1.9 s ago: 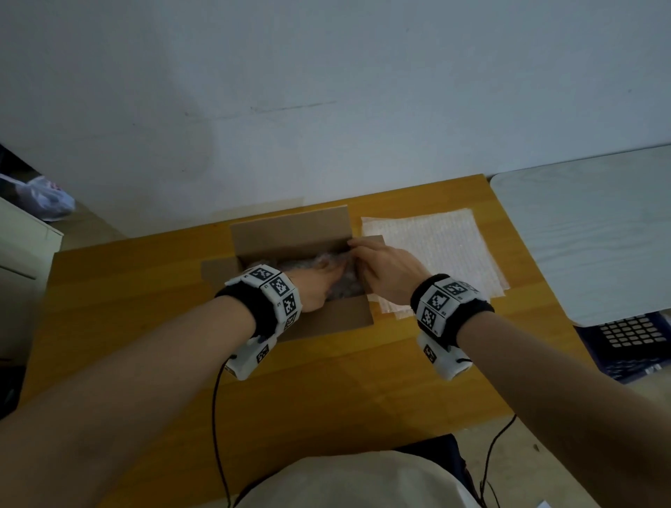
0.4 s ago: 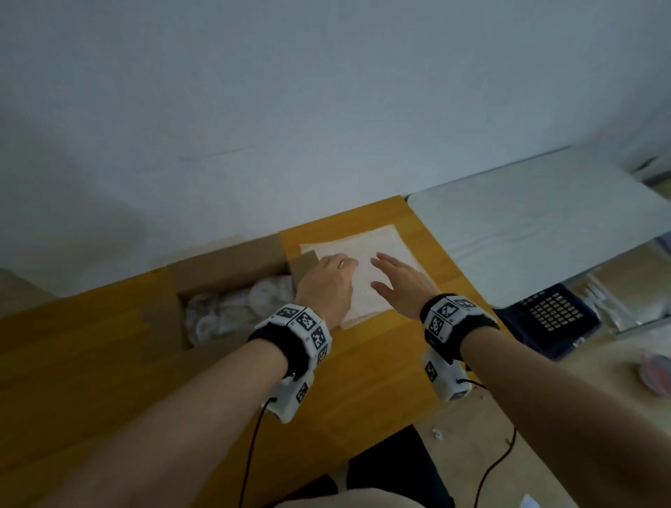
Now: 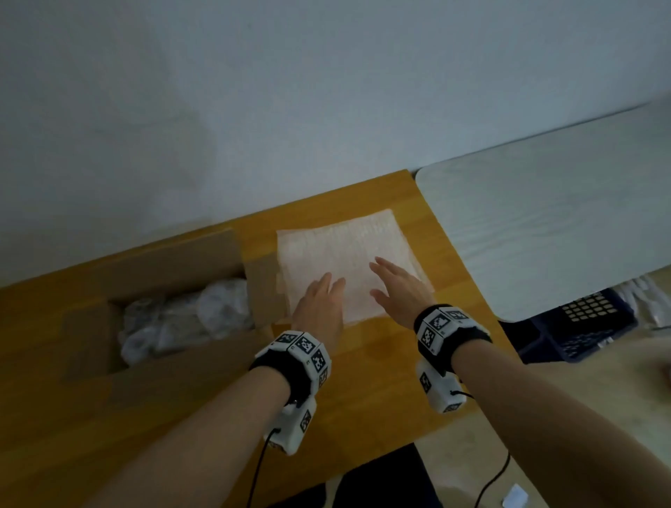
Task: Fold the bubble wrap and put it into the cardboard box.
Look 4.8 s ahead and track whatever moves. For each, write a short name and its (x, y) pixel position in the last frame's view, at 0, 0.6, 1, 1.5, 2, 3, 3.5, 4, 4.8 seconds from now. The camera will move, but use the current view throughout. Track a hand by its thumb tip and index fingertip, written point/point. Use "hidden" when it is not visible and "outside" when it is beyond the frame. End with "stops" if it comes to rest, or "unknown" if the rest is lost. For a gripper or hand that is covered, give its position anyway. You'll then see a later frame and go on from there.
bubble wrap sheet: (347, 262) (347, 266) (358, 257) (367, 238) (241, 254) (170, 299) (151, 302) (146, 304) (146, 308)
left hand: (329, 299)/(342, 269) (330, 291)/(332, 281) (330, 277)/(338, 279) (340, 236)/(340, 239) (189, 239)/(193, 236) (125, 338)/(144, 327) (146, 357)/(161, 347) (116, 386)/(136, 353) (154, 372)/(160, 345)
right hand: (372, 287)/(371, 259) (384, 282)/(376, 258) (392, 267)/(391, 263) (411, 234)/(413, 229) (289, 236)/(295, 230) (232, 313)/(225, 308) (223, 308)/(211, 315) (224, 347)/(216, 329) (178, 306)/(172, 289)

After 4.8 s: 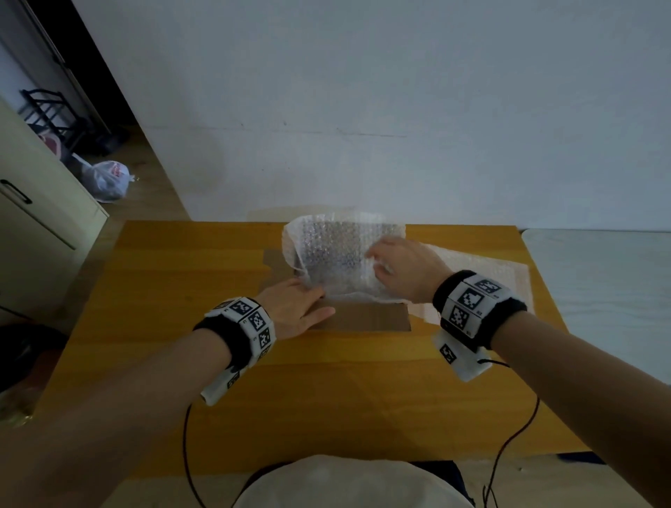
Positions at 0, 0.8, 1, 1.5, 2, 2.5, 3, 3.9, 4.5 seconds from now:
bubble wrap sheet: (342, 258) (339, 255) (338, 251) (348, 271) (318, 273) (315, 273) (321, 275) (350, 276) (345, 278)
left hand: (333, 307)/(321, 294) (340, 293)/(326, 293) (347, 293)/(351, 270) (326, 284)/(341, 275) (298, 278)/(296, 263) (300, 285)/(300, 264) (308, 288)/(297, 292) (311, 286)/(323, 269) (321, 290)/(345, 260)
right hand: (375, 261)/(364, 250) (360, 292)/(352, 271) (360, 285)/(353, 271) (364, 246)/(369, 256) (319, 274)/(303, 250) (315, 283)/(307, 269) (328, 281)/(319, 271) (361, 243)/(340, 230) (349, 291)/(346, 265)

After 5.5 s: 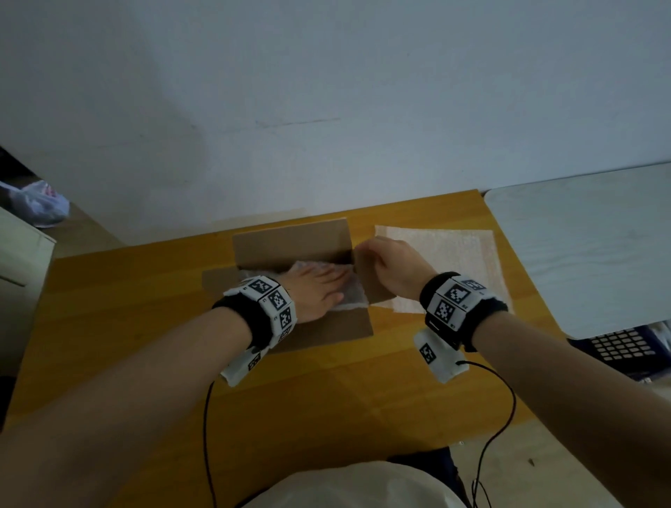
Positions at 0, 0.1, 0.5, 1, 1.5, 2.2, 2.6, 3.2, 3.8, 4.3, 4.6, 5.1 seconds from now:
bubble wrap sheet: (325, 281) (322, 279) (315, 274) (304, 278) (302, 276) (284, 291) (288, 291) (293, 292) (303, 290) (313, 291) stops
left hand: (342, 292)/(348, 269) (342, 291)/(348, 270) (351, 294)/(356, 272) (340, 328)/(361, 296) (339, 304)/(344, 295) (249, 303)/(228, 271) (263, 304)/(277, 287) (273, 308)/(282, 273) (285, 303)/(303, 263) (267, 303)/(300, 269) (319, 269)/(330, 251) (434, 290)/(447, 259)
right hand: (379, 257)/(358, 250) (379, 264)/(354, 253) (370, 282)/(346, 267) (374, 282)/(349, 266) (357, 306)/(341, 289) (322, 297)/(303, 264) (315, 297)/(300, 266) (317, 298)/(298, 271) (334, 286)/(314, 272) (355, 288)/(345, 287) (375, 275)/(359, 263) (470, 288)/(462, 268)

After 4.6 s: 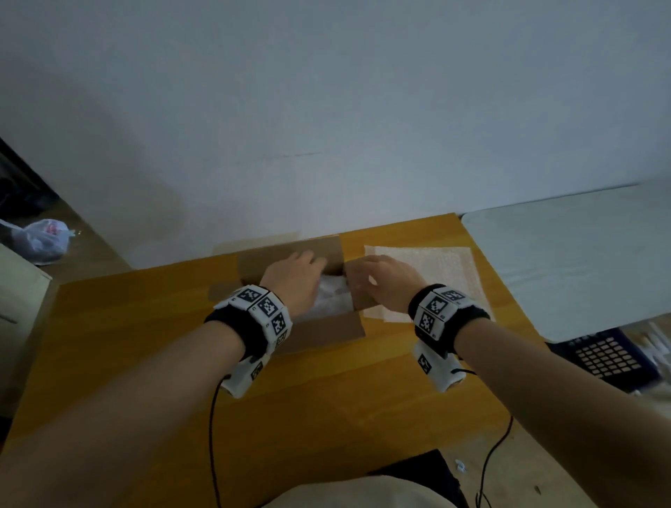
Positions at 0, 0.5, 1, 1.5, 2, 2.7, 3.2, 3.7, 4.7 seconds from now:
bubble wrap sheet: (432, 273) (432, 273) (432, 273) (438, 278) (453, 242) (307, 258) (290, 274) (296, 270) (298, 272)
left hand: (316, 276)/(324, 261) (419, 295)/(429, 268) (403, 303)/(405, 285) (404, 301)/(416, 287) (418, 261)/(430, 251) (269, 287)/(275, 274) (246, 320)/(251, 309) (293, 323)/(294, 308) (291, 330)/(289, 316)
right hand: (365, 280)/(351, 271) (451, 292)/(443, 276) (459, 308)/(456, 279) (466, 301)/(455, 292) (484, 267)/(479, 265) (347, 269)/(345, 264) (325, 298)/(321, 288) (335, 302)/(325, 291) (350, 306)/(334, 309)

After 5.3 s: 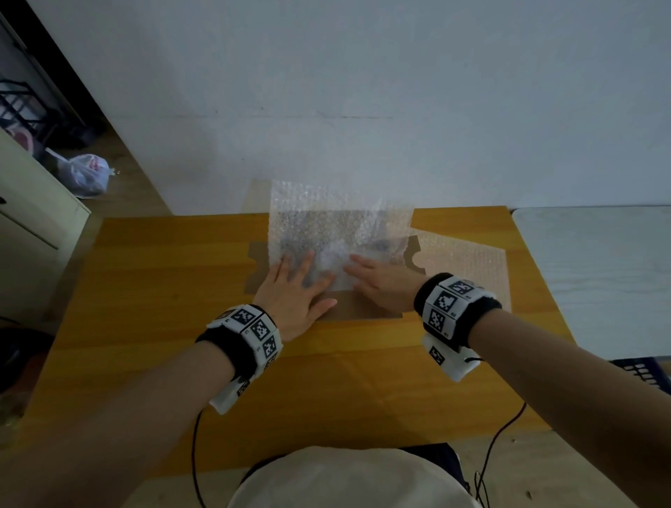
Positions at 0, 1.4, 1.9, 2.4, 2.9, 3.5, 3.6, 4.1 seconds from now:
bubble wrap sheet: (338, 237) (348, 246) (344, 242) (343, 246) (339, 251) (340, 263) (337, 263) (347, 269)
left hand: (336, 298)/(335, 269) (280, 292)/(282, 286) (289, 295)/(298, 269) (308, 287)/(308, 282) (312, 294)/(316, 273) (327, 291)/(327, 273) (327, 291)/(327, 275) (331, 272)/(338, 260)
right hand: (355, 282)/(344, 265) (330, 273)/(316, 269) (295, 279)/(294, 270) (330, 268)/(312, 268) (331, 286)/(328, 284) (351, 266)/(341, 240) (350, 272)/(342, 251) (358, 275)/(348, 258)

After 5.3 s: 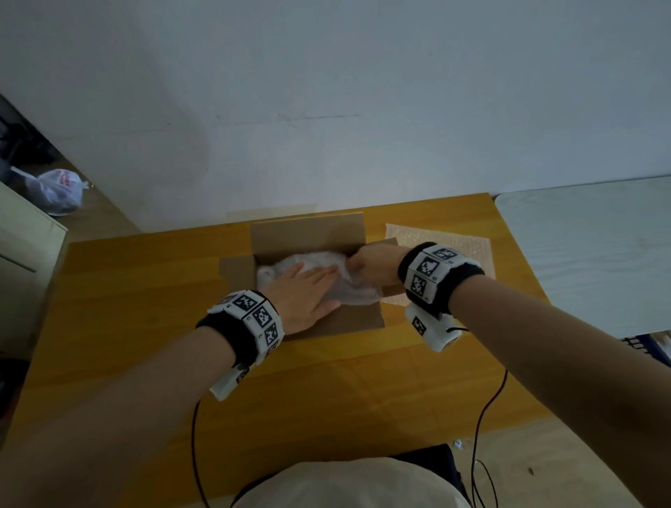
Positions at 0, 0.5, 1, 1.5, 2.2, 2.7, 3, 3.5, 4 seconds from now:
bubble wrap sheet: (328, 272) (319, 268) (317, 267) (310, 269) (314, 277) (314, 279) (305, 281) (302, 281) (318, 278)
left hand: (338, 297)/(340, 268) (347, 293)/(351, 272) (352, 301)/(356, 282) (339, 300)/(349, 285) (280, 290)/(280, 261) (296, 289)/(282, 273) (279, 294)/(284, 301) (286, 292)/(269, 302) (299, 294)/(302, 282)
right hand: (360, 273)/(355, 275) (368, 282)/(360, 275) (391, 270)/(359, 271) (373, 296)/(362, 294) (375, 291)/(362, 293) (342, 267)/(329, 251) (317, 304)/(309, 284) (336, 288)/(311, 287) (348, 286)/(328, 270)

